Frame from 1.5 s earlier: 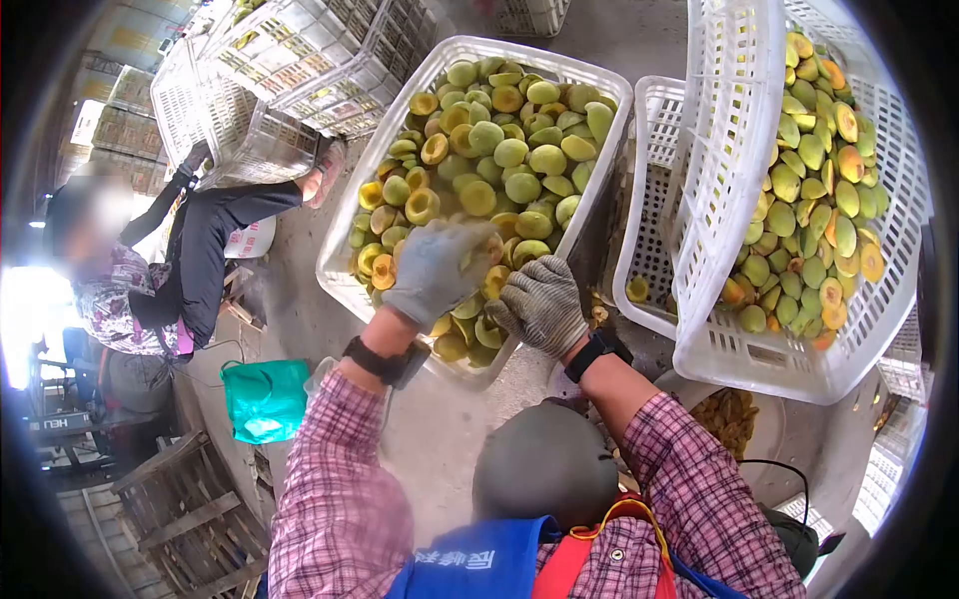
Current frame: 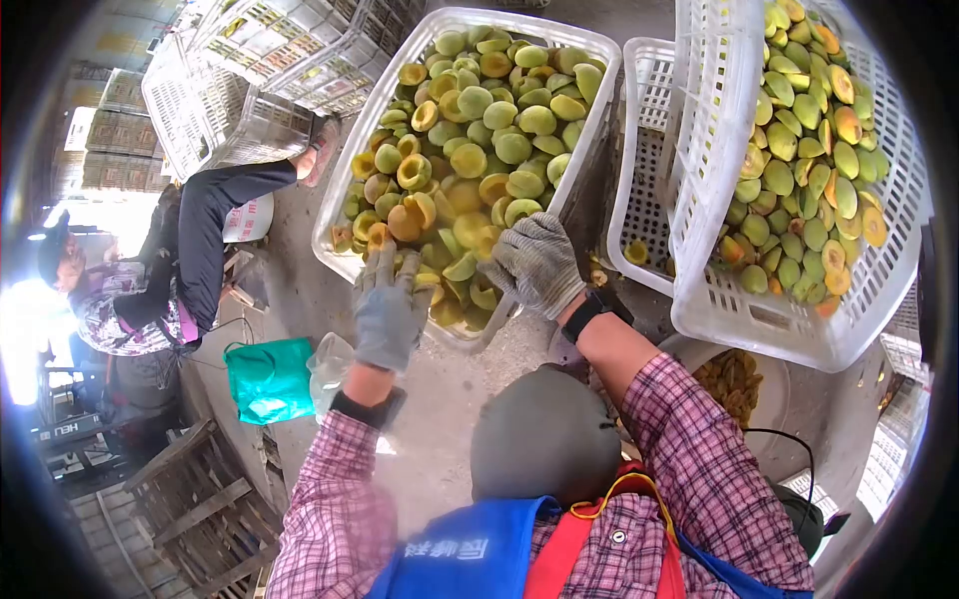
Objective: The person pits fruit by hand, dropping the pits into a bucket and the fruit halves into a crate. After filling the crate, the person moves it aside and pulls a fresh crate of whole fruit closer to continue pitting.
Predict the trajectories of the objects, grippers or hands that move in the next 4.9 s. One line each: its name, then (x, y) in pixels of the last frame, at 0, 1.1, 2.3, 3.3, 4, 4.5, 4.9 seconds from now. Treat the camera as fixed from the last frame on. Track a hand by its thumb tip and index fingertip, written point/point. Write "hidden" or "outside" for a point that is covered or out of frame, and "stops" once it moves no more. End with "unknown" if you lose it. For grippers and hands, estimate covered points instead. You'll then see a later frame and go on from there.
green fruit half: hidden hidden hidden hidden hidden (502, 64) (459, 7)
left hand: (429, 288)/(413, 253) (456, 284)/(457, 259) (484, 310)/(479, 298) (452, 321)/(467, 314) (425, 179)/(407, 167) (487, 52)/(492, 48) outside
right hand: (487, 265)/(505, 261) (493, 237)/(489, 224) (493, 250)/(484, 240) (488, 268)/(477, 252) (483, 275)/(477, 262) (484, 279)/(482, 265) (492, 291)/(483, 275)

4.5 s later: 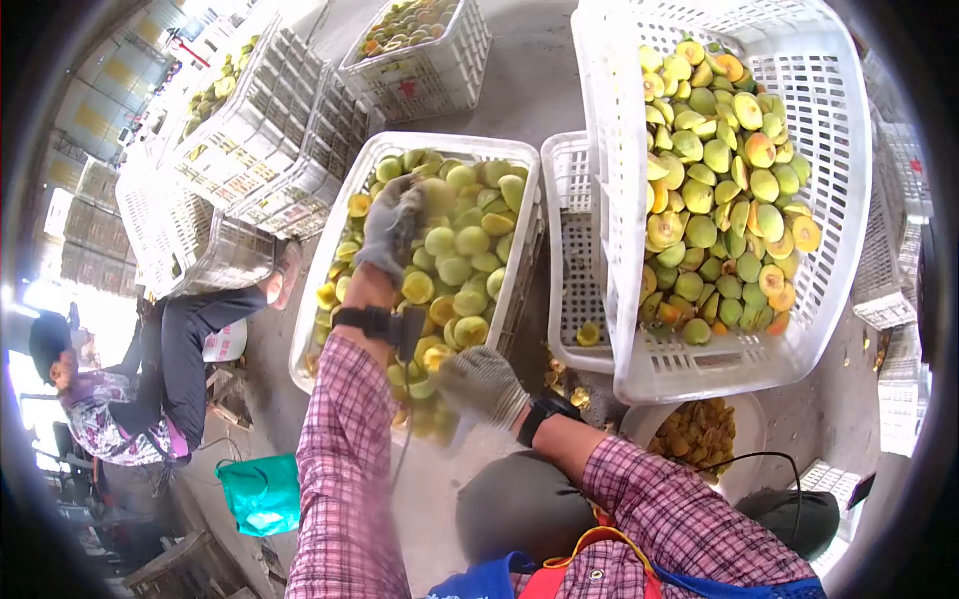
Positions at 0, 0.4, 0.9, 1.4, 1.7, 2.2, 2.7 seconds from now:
green fruit half: (433, 195) (392, 137) (388, 154) stops
left hand: (418, 187)/(423, 180) (376, 130)/(375, 126) (371, 148)/(367, 143) (388, 170)/(381, 149) (396, 170)/(386, 152) (395, 190)/(388, 166) (389, 261)/(380, 227)

